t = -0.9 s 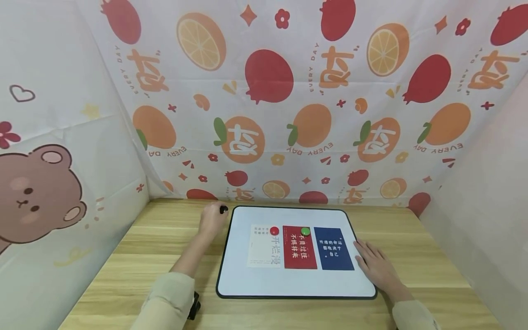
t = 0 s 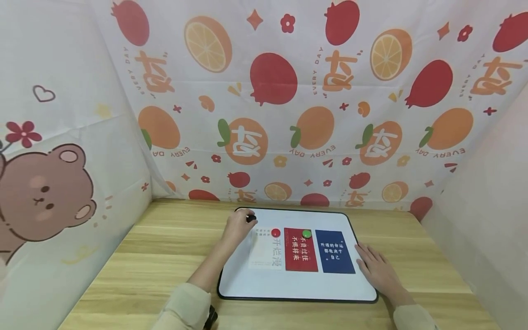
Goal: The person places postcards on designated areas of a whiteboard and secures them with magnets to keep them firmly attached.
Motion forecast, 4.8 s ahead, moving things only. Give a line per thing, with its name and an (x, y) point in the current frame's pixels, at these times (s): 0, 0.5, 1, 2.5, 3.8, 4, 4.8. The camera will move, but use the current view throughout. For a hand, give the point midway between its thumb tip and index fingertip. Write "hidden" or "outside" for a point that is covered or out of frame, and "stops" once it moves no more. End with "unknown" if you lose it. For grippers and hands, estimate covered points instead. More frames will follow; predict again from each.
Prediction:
black magnet: (251, 218) (262, 221) (276, 225) (303, 231) (322, 236) (324, 238) (325, 243)
left hand: (242, 219) (253, 222) (267, 226) (294, 233) (312, 239) (314, 241) (314, 245)

